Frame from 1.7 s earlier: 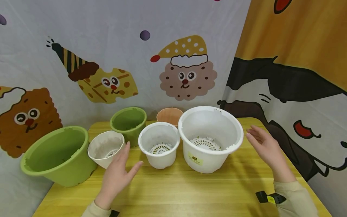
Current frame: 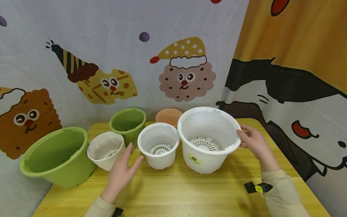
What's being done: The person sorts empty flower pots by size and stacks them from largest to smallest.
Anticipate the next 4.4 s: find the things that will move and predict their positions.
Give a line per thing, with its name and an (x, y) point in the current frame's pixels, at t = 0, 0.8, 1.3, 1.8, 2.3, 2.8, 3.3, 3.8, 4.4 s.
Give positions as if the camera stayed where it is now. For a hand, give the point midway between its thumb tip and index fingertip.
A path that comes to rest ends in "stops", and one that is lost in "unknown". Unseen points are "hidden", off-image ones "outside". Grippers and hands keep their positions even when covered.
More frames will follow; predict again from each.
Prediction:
left hand: (137, 150) (139, 145) (139, 144) (143, 144) (143, 143) (138, 139) (125, 132) (100, 131) (63, 137)

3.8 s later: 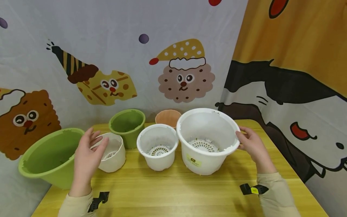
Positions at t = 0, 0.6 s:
left hand: (99, 132) (62, 138)

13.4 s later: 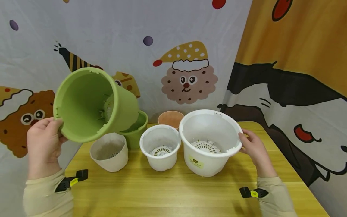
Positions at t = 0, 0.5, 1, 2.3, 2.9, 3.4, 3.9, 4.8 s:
large green plastic flower pot: hidden (116, 103) (132, 100) (178, 94) (194, 101) (202, 109) (207, 118) (210, 125)

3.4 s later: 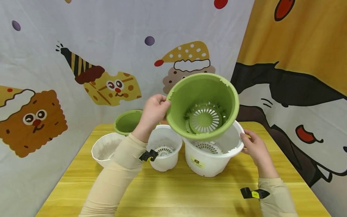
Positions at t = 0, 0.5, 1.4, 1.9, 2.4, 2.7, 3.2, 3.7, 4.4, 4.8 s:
large green plastic flower pot: (203, 110) (209, 119) (212, 126) (213, 130) (214, 132) (214, 133) (214, 134) (211, 134) stops
left hand: (171, 103) (180, 108) (186, 116) (188, 121) (188, 121) (188, 122) (190, 120) (189, 118) (196, 117) (192, 117)

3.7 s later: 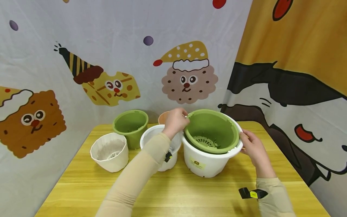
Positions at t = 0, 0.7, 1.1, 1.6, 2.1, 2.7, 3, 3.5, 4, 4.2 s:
left hand: (188, 118) (195, 116) (191, 117) (187, 118) (187, 121) (187, 123) (187, 123) (186, 123) (184, 121) (179, 119)

